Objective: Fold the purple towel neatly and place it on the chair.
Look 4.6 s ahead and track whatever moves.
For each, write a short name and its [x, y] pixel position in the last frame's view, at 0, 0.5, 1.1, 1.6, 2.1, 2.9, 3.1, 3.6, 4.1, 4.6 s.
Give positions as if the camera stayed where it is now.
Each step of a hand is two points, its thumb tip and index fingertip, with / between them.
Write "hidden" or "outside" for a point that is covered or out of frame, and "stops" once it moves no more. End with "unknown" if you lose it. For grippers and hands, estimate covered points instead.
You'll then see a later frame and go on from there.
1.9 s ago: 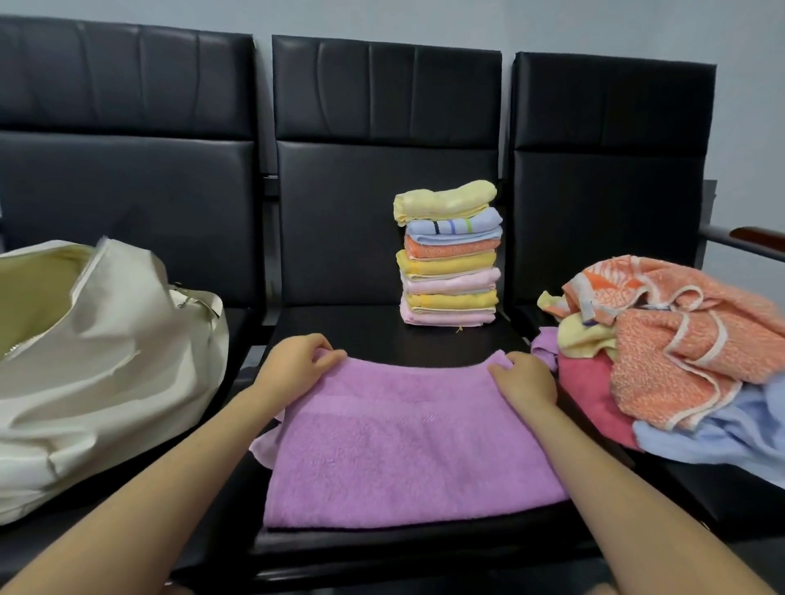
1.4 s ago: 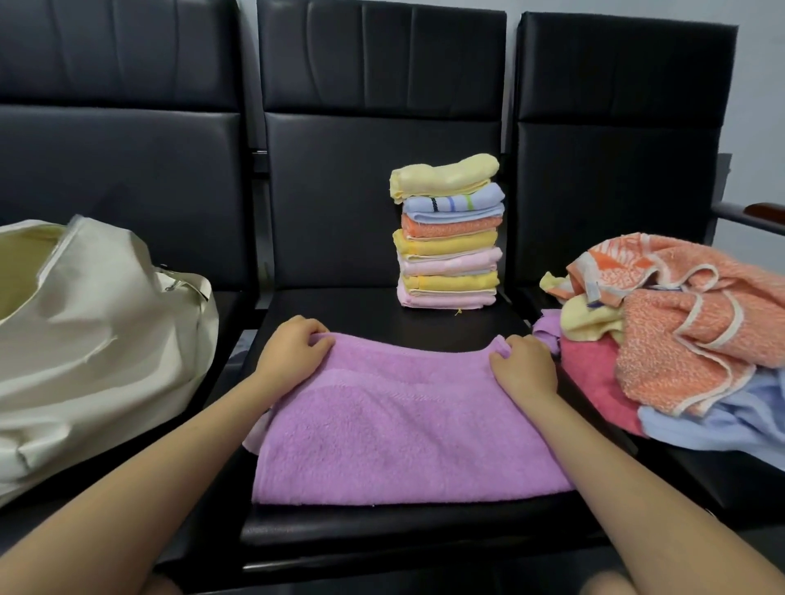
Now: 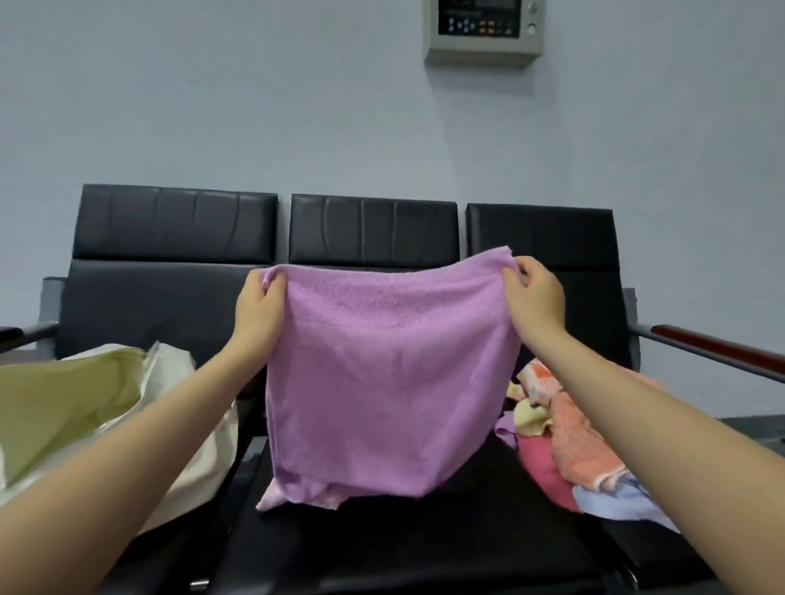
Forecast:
purple towel: [390, 374] [396, 450] [397, 496] [389, 483] [389, 483] [389, 491] [393, 490] [383, 467] [393, 474] [392, 505]
left hand: [276, 272]/[287, 276] [302, 295]/[300, 299] [309, 407]/[311, 412] [312, 415]/[311, 391] [409, 539]/[410, 533] [416, 585]/[409, 550] [412, 560]/[405, 550] [402, 517]/[377, 513] [311, 465]/[297, 486] [314, 473]/[313, 483]
right hand: [511, 264]/[501, 272] [509, 298]/[509, 310] [463, 410]/[462, 410] [466, 421]/[462, 408] [490, 501]/[516, 521] [525, 517]/[518, 514] [508, 525]/[503, 492] [452, 509]/[451, 514] [491, 452]/[484, 451] [495, 475]/[498, 498]

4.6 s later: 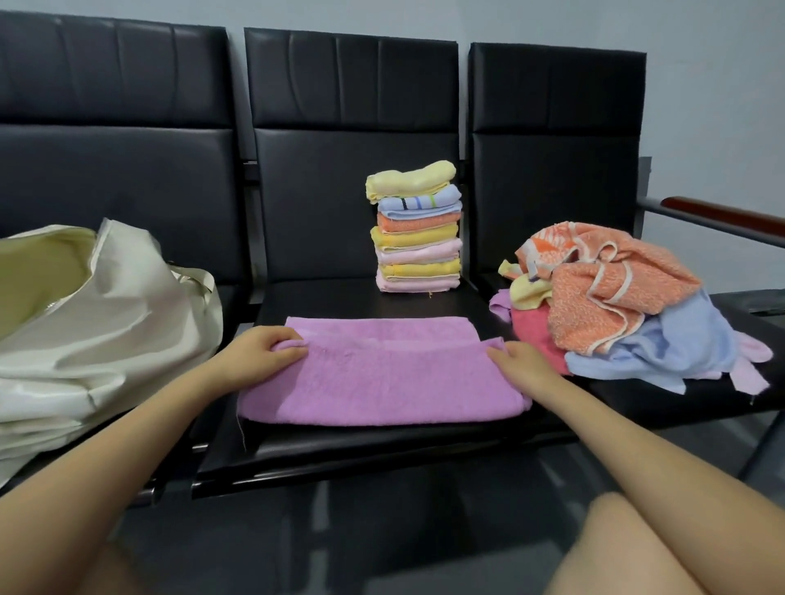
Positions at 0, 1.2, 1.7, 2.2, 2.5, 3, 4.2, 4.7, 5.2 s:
purple towel: [386, 374] [377, 343] [391, 352] [358, 355] [373, 351] [370, 344] [328, 331] [354, 270] [393, 134]
left hand: [304, 348]/[303, 357] [306, 319]/[276, 309] [314, 334]/[307, 320] [345, 323]/[349, 324] [366, 341]/[360, 333] [335, 318]/[348, 318] [309, 317]/[296, 342] [330, 259]/[346, 273] [365, 141]/[324, 127]
right hand: [490, 345]/[492, 366] [451, 337]/[476, 343] [484, 306]/[477, 312] [373, 341]/[363, 349] [404, 345]/[428, 334] [406, 309]/[409, 317] [334, 325]/[337, 329] [392, 263]/[364, 264] [429, 155]/[443, 136]

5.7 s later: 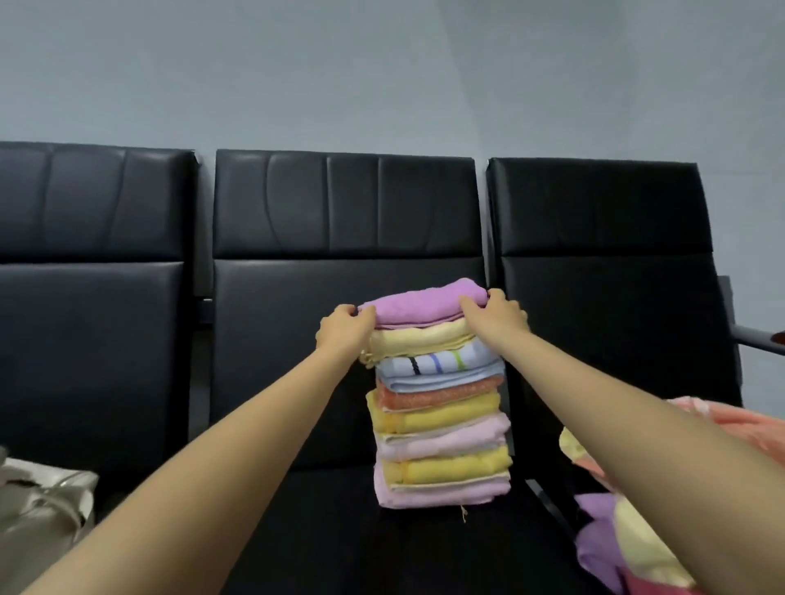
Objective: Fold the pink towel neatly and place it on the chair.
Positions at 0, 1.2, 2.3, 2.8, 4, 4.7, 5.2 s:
left hand: [365, 307]/[358, 311] outside outside outside outside outside/[242, 568] outside
right hand: [468, 300]/[488, 297] outside outside outside outside/[452, 594] outside/[428, 587] outside

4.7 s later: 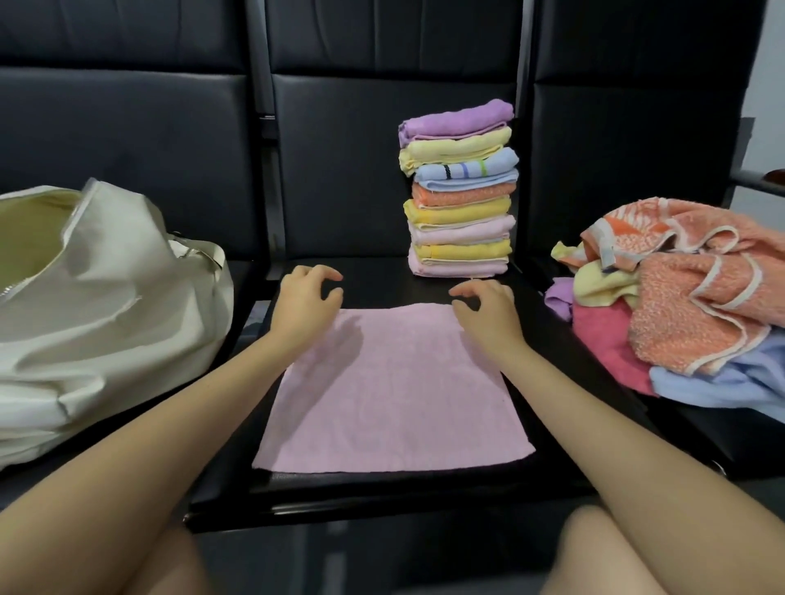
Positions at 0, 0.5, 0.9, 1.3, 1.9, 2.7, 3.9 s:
small pink towel: [395, 390] [392, 369] [392, 356] [395, 358] [393, 360] [394, 357] [359, 355]
left hand: [336, 286]/[338, 273] [365, 458]/[359, 438] [364, 392]/[354, 386] [309, 360]/[285, 381] [309, 326]/[303, 343] [317, 326]/[317, 310] [320, 335]/[333, 332]
right hand: [456, 301]/[450, 290] [400, 481]/[394, 450] [405, 427]/[418, 420] [469, 363]/[493, 378] [468, 316]/[459, 318] [449, 341]/[471, 346] [390, 322]/[393, 323]

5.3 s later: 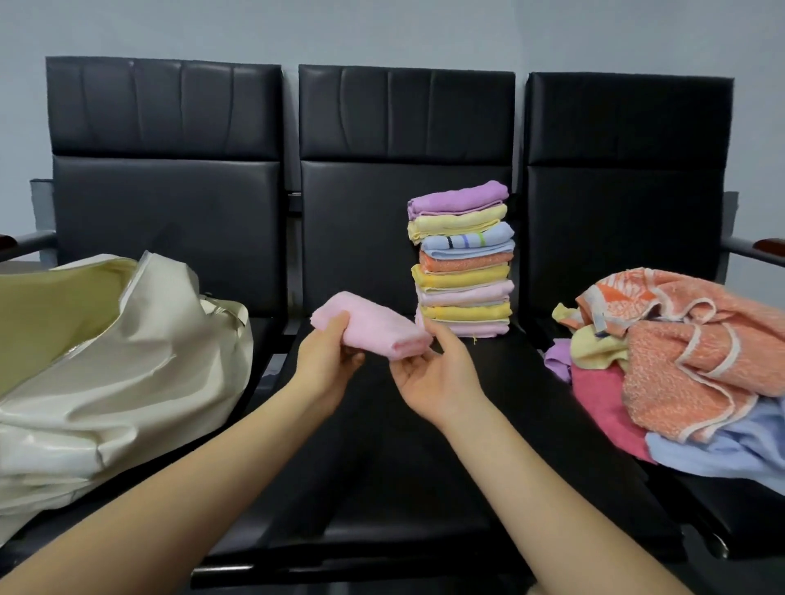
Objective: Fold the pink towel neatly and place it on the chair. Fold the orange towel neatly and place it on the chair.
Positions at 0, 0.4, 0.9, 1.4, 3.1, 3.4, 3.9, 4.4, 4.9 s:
small pink towel: [372, 325] [446, 218] [465, 188] [453, 188] stops
orange patterned towel: [684, 350] [684, 350] [684, 350] [684, 386] [480, 413] [460, 438] [473, 437] [467, 432] [423, 424]
light blue towel: [734, 448] [734, 448] [734, 448] [734, 448] [693, 453] [650, 449] [723, 356] [715, 369] [715, 369]
left hand: [347, 319]/[359, 317] [418, 207]/[409, 184] [453, 200]/[445, 180] [602, 347]/[605, 360] [453, 269]/[446, 296] [494, 379]/[488, 371] [521, 364]/[517, 368] [483, 328]/[487, 322] [365, 351]/[357, 365]
right hand: [413, 321]/[398, 325] [477, 214]/[487, 200] [522, 219]/[527, 213] [680, 299]/[699, 307] [600, 399]/[593, 399] [599, 402]/[599, 405] outside/[766, 217] [569, 297]/[557, 305] [411, 368]/[418, 369]

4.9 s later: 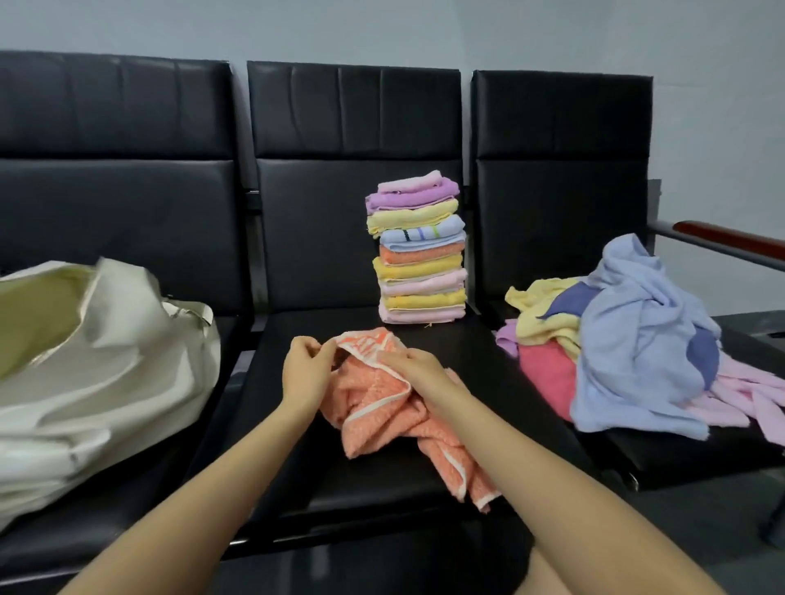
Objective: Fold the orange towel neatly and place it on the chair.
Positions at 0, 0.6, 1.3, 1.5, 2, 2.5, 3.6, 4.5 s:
orange patterned towel: [392, 405] [364, 393] [378, 392] [377, 400] [372, 379] [383, 404] [327, 415] [357, 384]
left hand: [332, 340]/[325, 354] [318, 327]/[324, 330] [244, 305]/[266, 304] [233, 309]/[248, 306] [270, 301]/[284, 265] [285, 339]/[252, 331] [275, 348]/[297, 340] [279, 328]/[281, 330]
right hand: [375, 353]/[383, 353] [396, 318]/[391, 335] [381, 349]/[381, 358] [386, 380]/[401, 389] [439, 258]/[428, 261] [410, 337]/[410, 338] [349, 381]/[390, 373] [426, 291]/[424, 292]

